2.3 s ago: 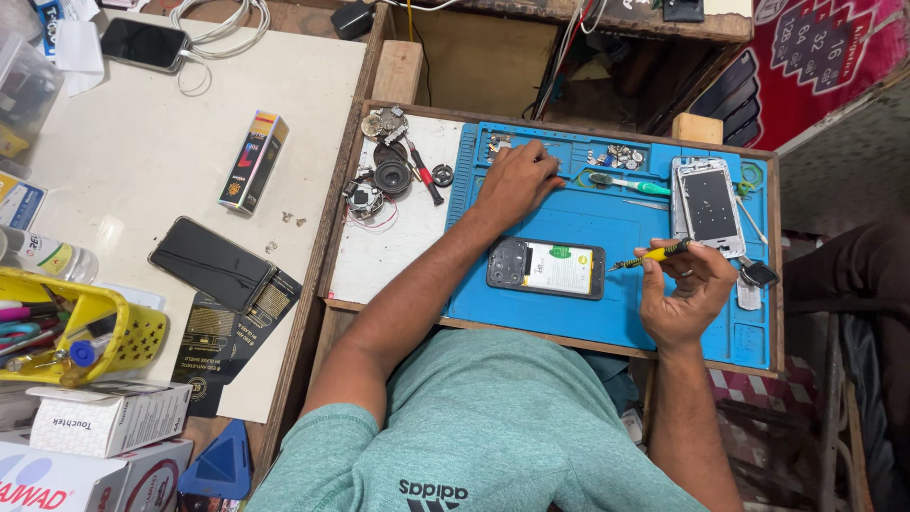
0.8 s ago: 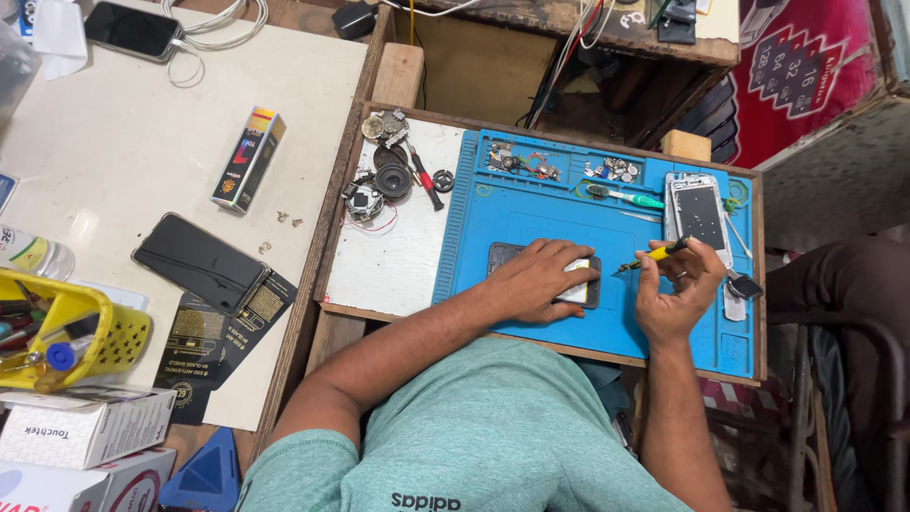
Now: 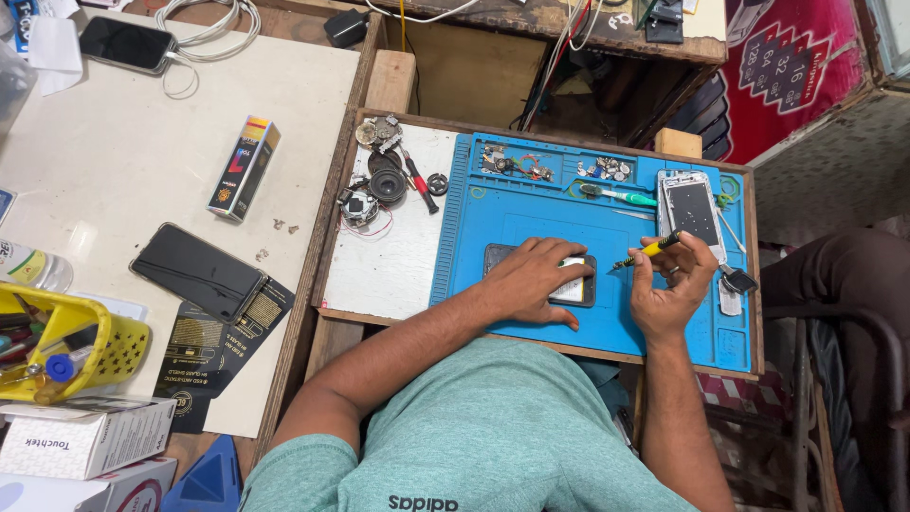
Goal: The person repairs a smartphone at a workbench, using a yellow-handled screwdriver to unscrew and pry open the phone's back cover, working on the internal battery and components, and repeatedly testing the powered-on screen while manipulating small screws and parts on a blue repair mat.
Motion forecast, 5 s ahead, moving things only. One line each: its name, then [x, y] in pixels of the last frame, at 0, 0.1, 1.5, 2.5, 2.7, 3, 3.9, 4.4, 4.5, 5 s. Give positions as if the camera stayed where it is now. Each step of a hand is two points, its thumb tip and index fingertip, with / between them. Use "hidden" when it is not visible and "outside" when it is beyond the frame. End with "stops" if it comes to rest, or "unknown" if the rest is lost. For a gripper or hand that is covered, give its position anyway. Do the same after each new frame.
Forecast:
yellow-handled screwdriver: [647, 250] [647, 255] [632, 275] [623, 258] [620, 256] [607, 250] [617, 232] [617, 246] stops
black smartphone with exposed white battery: [539, 274] [540, 279] [532, 261] [529, 257] [526, 259] [521, 256] [534, 244] stops
left hand: [574, 336]/[589, 273] [576, 337]/[591, 275] [563, 302]/[580, 256] [565, 295]/[581, 232] [564, 295]/[579, 234] [561, 295]/[573, 236] [572, 280]/[580, 235] [578, 289]/[584, 241] stops
right hand: [641, 252]/[682, 235] [637, 255]/[681, 238] [621, 278]/[667, 271] [616, 259]/[656, 253] [610, 258]/[655, 250] [597, 252]/[629, 237] [598, 247]/[640, 210] [598, 256]/[639, 231] [599, 256]/[638, 229] [598, 253]/[648, 223]

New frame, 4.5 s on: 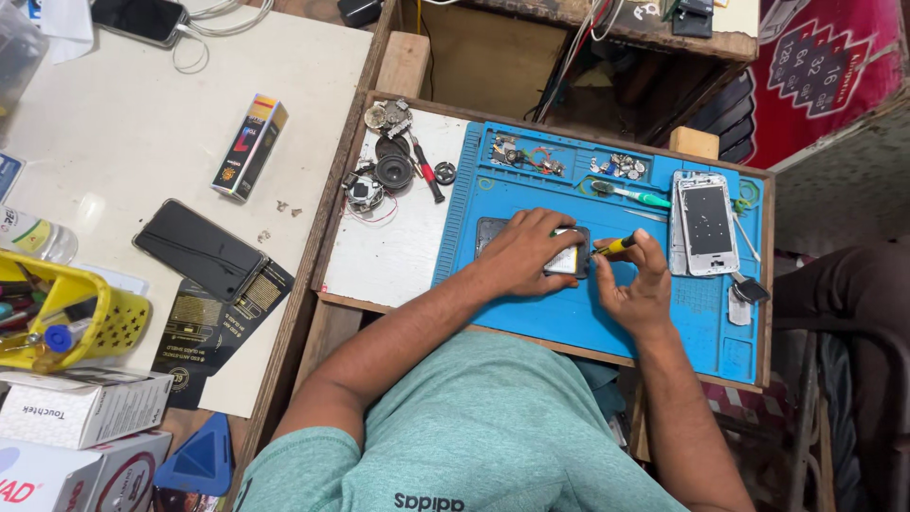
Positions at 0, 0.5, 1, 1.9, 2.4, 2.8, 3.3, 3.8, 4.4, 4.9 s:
yellow-handled screwdriver: [613, 247] [619, 243] [602, 234] [600, 241] [583, 245] [578, 256] [582, 246] [589, 246] [590, 247] [609, 250]
black smartphone with exposed white battery: [533, 247] [528, 248] [515, 243] [513, 247] [513, 252] [511, 255] [515, 255] stops
left hand: [571, 289]/[580, 240] [569, 289]/[577, 240] [552, 281]/[563, 231] [549, 285]/[561, 239] [549, 294]/[560, 244] [548, 297]/[558, 247] [551, 298]/[562, 248] [552, 291]/[563, 241] [551, 292]/[562, 244] [559, 289]/[572, 248]
right hand: [596, 256]/[637, 231] [596, 253]/[648, 225] [585, 245]/[631, 215] [588, 243]/[628, 224] [576, 252]/[597, 229] [578, 257]/[594, 245] [569, 254]/[594, 234] [589, 245]/[617, 236] [578, 256]/[616, 239] [609, 250]/[636, 235]

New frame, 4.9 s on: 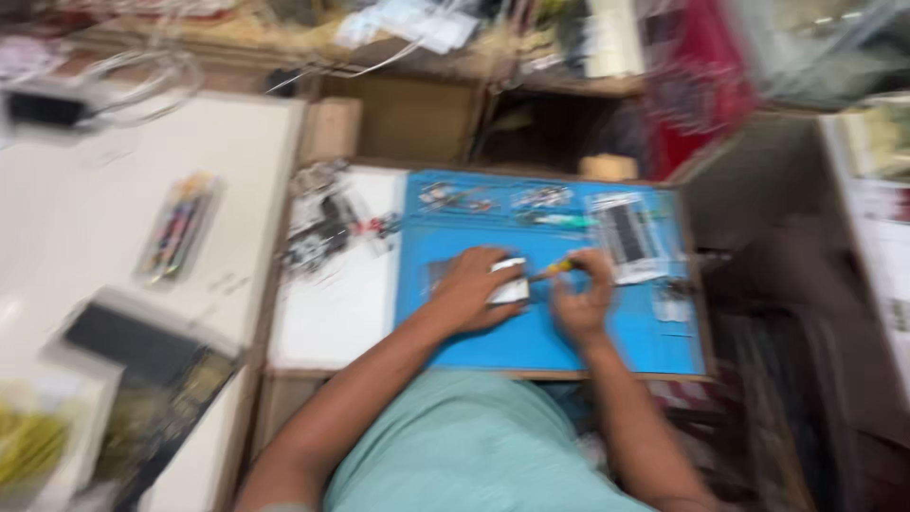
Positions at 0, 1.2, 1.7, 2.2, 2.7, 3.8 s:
yellow-handled screwdriver: [559, 266] [546, 260] [551, 264] [557, 264] [560, 271] [581, 278]
left hand: [521, 310]/[526, 269] [521, 309]/[522, 274] [522, 309]/[525, 276] [523, 310]/[526, 277] [523, 305]/[526, 286] [491, 229]/[490, 221]
right hand: [559, 267]/[579, 249] [540, 267]/[560, 244] [551, 266]/[571, 247] [547, 274]/[580, 251] [555, 274]/[587, 260] [573, 278]/[611, 264]

